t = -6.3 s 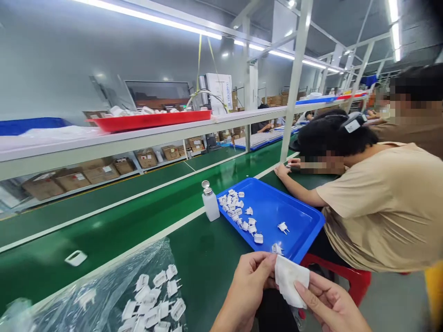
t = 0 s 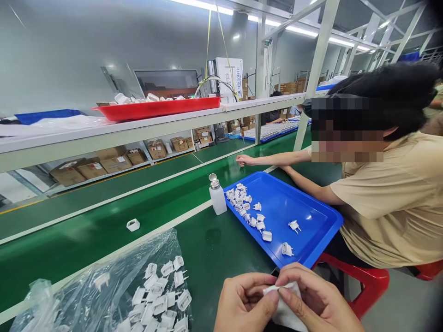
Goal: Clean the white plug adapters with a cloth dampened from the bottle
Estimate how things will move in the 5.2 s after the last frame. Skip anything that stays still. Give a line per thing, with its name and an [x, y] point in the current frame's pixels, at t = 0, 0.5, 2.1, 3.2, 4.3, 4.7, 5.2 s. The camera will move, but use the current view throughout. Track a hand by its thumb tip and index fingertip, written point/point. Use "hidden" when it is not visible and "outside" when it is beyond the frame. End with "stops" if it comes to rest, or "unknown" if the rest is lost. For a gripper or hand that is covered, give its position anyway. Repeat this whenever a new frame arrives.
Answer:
white cloth: [287, 304] [280, 292] [257, 246] [246, 267] [258, 257] [268, 262] [242, 257]
translucent bottle with metal cap: [217, 197] [217, 197] [222, 202] [213, 227] [213, 206] [214, 194] [216, 202]
left hand: [275, 292]/[269, 280] [269, 284]/[267, 272] [218, 207]/[221, 194] [209, 236]/[230, 213] [217, 200]/[212, 196] [218, 193]/[211, 190] [193, 253]/[189, 231]

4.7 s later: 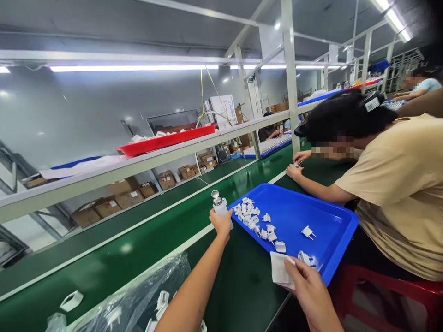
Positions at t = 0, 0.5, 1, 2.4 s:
white cloth: [282, 270] [257, 272] [260, 265] [250, 323]
left hand: [225, 208]/[219, 206] [203, 264]/[198, 243] [196, 329]/[209, 325] outside/[243, 312]
right hand: [282, 261]/[277, 262] [259, 267]/[255, 274] [261, 267]/[258, 269] [264, 331]/[243, 316]

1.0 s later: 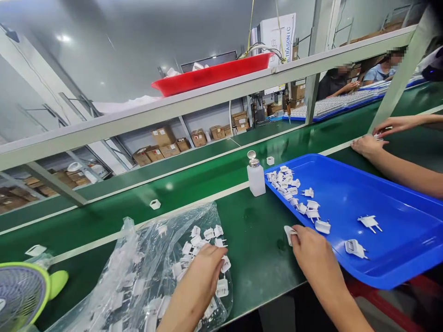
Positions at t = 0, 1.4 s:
white cloth: [289, 234] [272, 278]
left hand: [220, 262]/[231, 263] [252, 276]/[264, 265]
right hand: [292, 237]/[286, 236] [286, 290]/[266, 271]

